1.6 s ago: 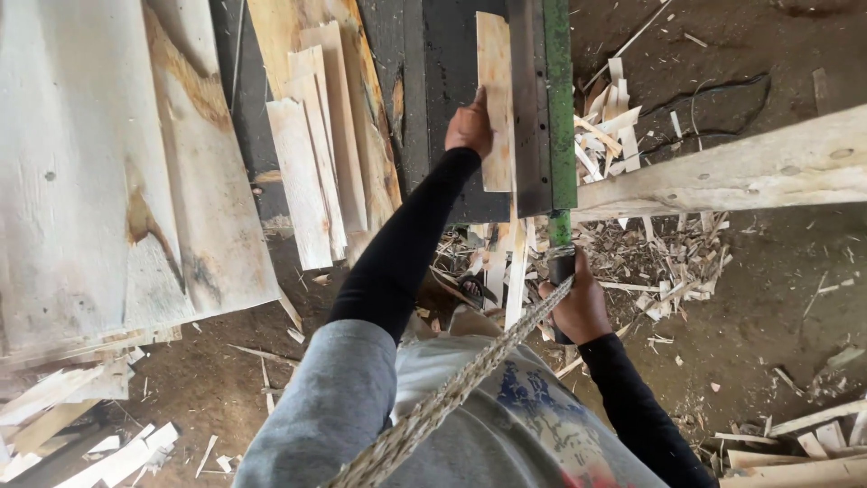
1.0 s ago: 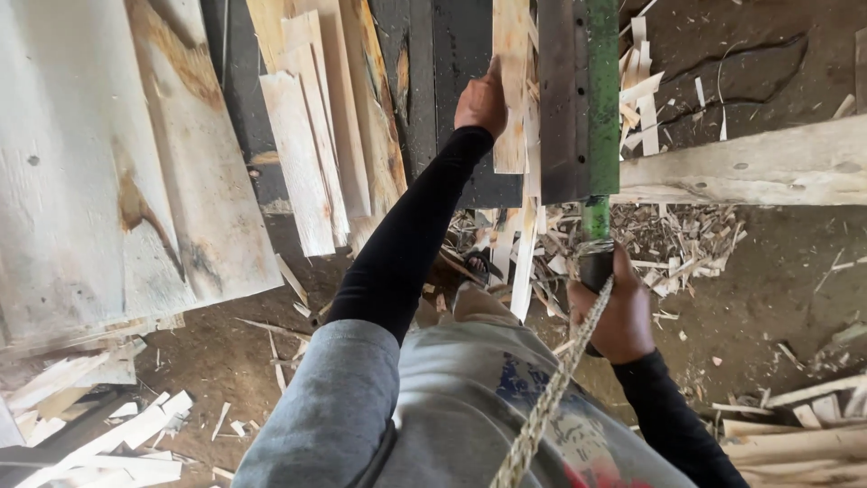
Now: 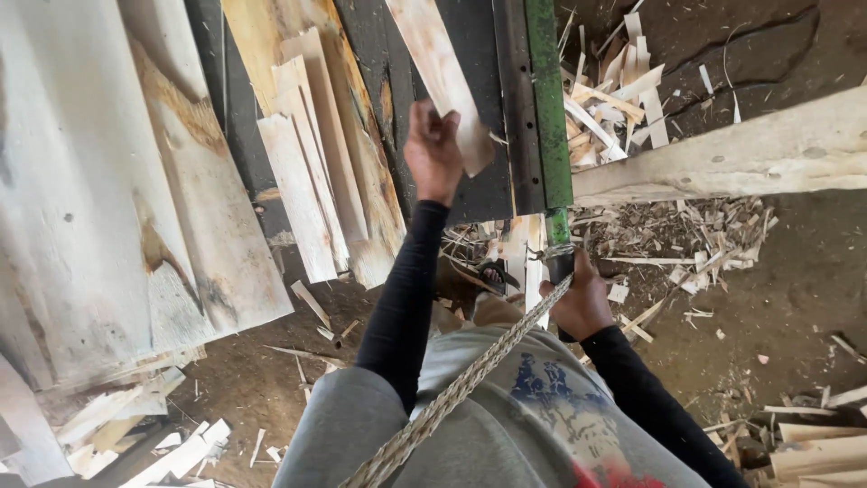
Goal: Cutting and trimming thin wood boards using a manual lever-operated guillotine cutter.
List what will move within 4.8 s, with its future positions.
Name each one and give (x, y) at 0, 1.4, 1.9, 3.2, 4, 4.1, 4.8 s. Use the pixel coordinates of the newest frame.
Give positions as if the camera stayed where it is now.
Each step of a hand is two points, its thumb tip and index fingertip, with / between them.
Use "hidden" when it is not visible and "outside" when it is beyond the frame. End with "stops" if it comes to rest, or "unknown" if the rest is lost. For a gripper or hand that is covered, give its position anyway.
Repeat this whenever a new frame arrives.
green guillotine cutter lever: (545, 142) (602, 134) (602, 134) hidden hidden hidden hidden
stack of trimmed wood strips: (312, 165) (337, 154) (338, 211) (286, 443) (53, 452) (37, 454) outside
left hand: (456, 117)/(445, 114) (341, 204)/(310, 186) (327, 233)/(333, 217) (269, 424)/(274, 400) (95, 437)/(110, 411) (81, 436)/(95, 412) (63, 483)/(63, 468)
right hand: (545, 285)/(564, 266) (367, 200)/(393, 174) (385, 251)/(408, 211) (398, 397)/(383, 373) (148, 411)/(142, 394) (130, 410)/(123, 394) (100, 438)/(89, 426)

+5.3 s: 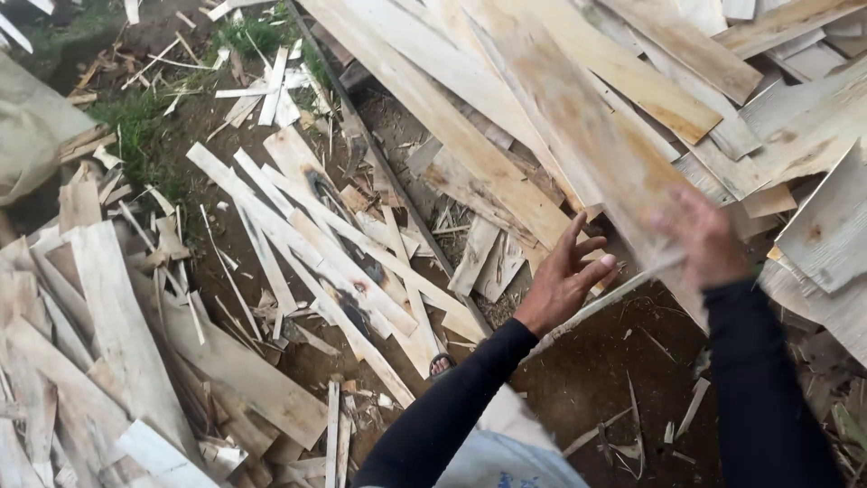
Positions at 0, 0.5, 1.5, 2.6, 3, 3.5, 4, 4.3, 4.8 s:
long pale board with a reddish knot: (355, 278) (355, 278) (365, 163) (410, 227) (664, 186) outside stops
left hand: (610, 259)/(580, 212) (461, 276)/(460, 264) (475, 280)/(461, 255) (424, 274)/(429, 277) (638, 242)/(643, 236) (727, 355)/(729, 340) (619, 390)/(626, 391) (703, 465)/(698, 458) outside
right hand: (661, 205)/(658, 177) (484, 254)/(486, 239) (450, 264)/(463, 242) (486, 423)/(488, 412) (661, 388)/(664, 375) (827, 323)/(853, 310) (565, 375)/(567, 371) (586, 402)/(591, 399) outside

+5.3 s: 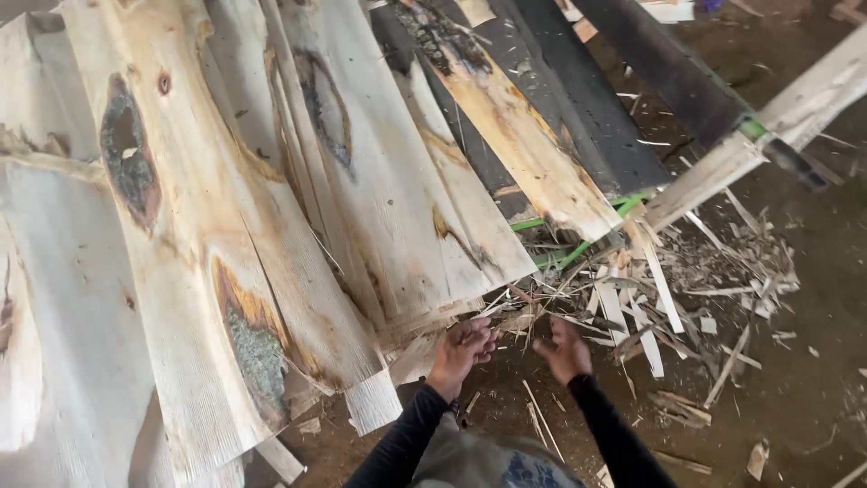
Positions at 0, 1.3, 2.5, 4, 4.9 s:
green guillotine cutter lever: (698, 92) (698, 92) (698, 92) (708, 41) (708, 55)
yellowish board with dark bark marks: (512, 129) (488, 207) (507, 231) (499, 184) (490, 185)
left hand: (484, 333)/(489, 324) (473, 256)/(478, 243) (479, 248)/(459, 222) (425, 211)/(432, 215) (424, 200)/(426, 203)
right hand: (537, 344)/(556, 318) (565, 349)/(551, 333) (512, 305)/(506, 311) (729, 183)/(697, 193) (709, 205)/(699, 193)

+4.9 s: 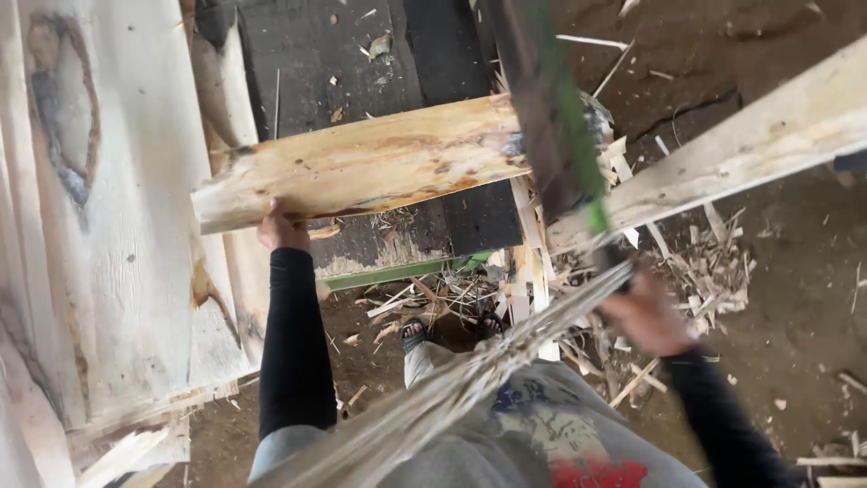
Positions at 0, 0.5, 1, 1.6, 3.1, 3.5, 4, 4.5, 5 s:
green guillotine cutter lever: (565, 136) (551, 134) (533, 137) (546, 141) (520, 157) (519, 159) (524, 171) (539, 169) (520, 170)
yellowish board with dark bark marks: (379, 160) (343, 176) (416, 158) (434, 161) (464, 141) (467, 144) (470, 150) (476, 157) (468, 141)
left hand: (273, 195)/(277, 197) (266, 232)/(274, 236) (407, 243)/(384, 235) (396, 228)/(386, 223) (455, 186)/(443, 155) (454, 181)/(444, 151) (456, 173)/(445, 144) (458, 173)/(447, 145) (463, 179)/(441, 146)
right hand: (590, 291)/(595, 257) (582, 293)/(588, 266) (576, 298)/(573, 271) (579, 298)/(580, 275) (542, 306)/(561, 262) (541, 308)/(560, 263) (541, 307)/(556, 269) (561, 306)/(575, 264) (538, 305)/(553, 276)

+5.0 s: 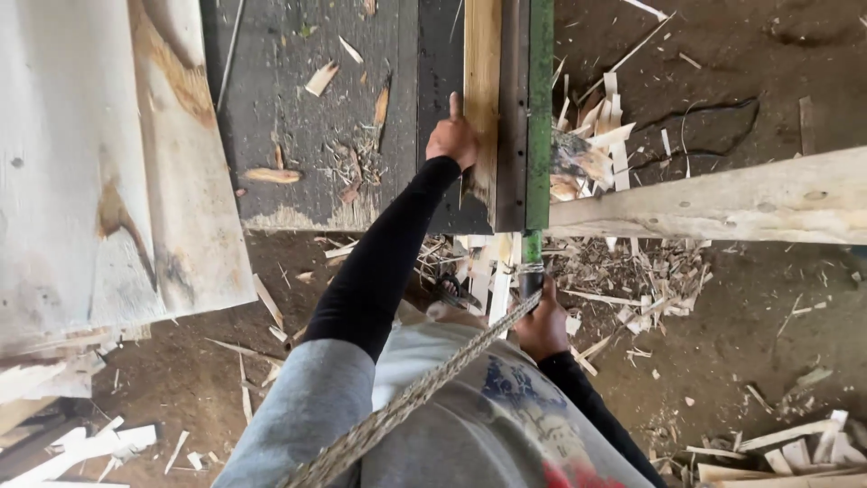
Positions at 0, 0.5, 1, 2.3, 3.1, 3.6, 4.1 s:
green guillotine cutter lever: (532, 149) (550, 141) (564, 142) (534, 120) (542, 77) stops
yellowish board with dark bark marks: (481, 95) (401, 67) (341, 131) (204, 93) stops
left hand: (465, 140)/(448, 94) (431, 136)/(419, 111) (424, 120)/(422, 119) (301, 137)/(256, 136) (384, 175)/(357, 151) (376, 177)/(349, 153) (446, 134)/(432, 98)
right hand: (515, 301)/(539, 273) (538, 307)/(557, 269) (546, 312)/(564, 286) (523, 303)/(535, 273) (464, 229)/(467, 219) (475, 229)/(475, 228) (580, 216)/(584, 205)

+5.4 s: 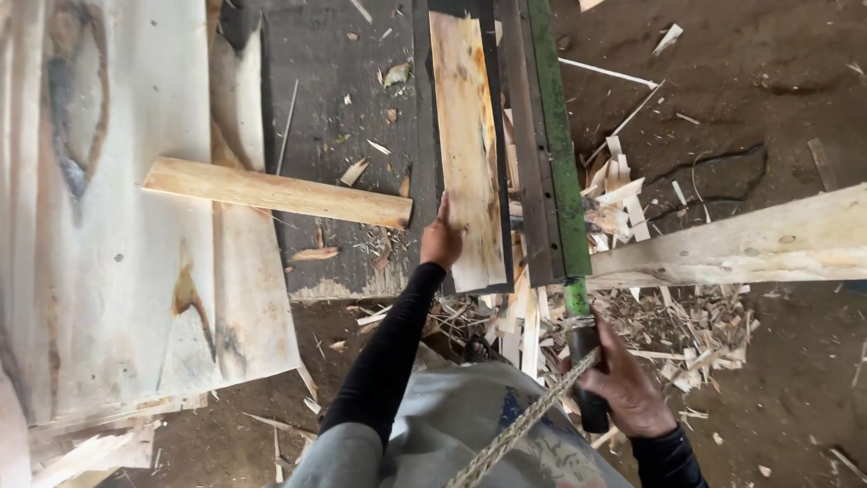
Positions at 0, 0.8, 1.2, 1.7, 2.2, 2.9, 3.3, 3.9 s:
green guillotine cutter lever: (561, 183) (536, 197) (535, 201) (538, 209) (525, 201) (527, 191) stops
narrow yellowish offcut board: (467, 152) (485, 153) (484, 159) (495, 171) (463, 159) (401, 174) (367, 185) (356, 203)
left hand: (462, 230)/(439, 190) (477, 191)/(466, 156) (474, 188)/(466, 150) (485, 178)/(477, 160) (466, 190)/(456, 176) (377, 260)/(371, 249) (326, 268)/(303, 236) (331, 254)/(306, 212)
right hand: (569, 371)/(579, 306) (533, 361)/(561, 302) (532, 356)/(557, 303) (530, 349)/(554, 308) (526, 352)/(545, 309) (532, 358)/(558, 308) (535, 357)/(563, 308) (539, 355)/(566, 302)

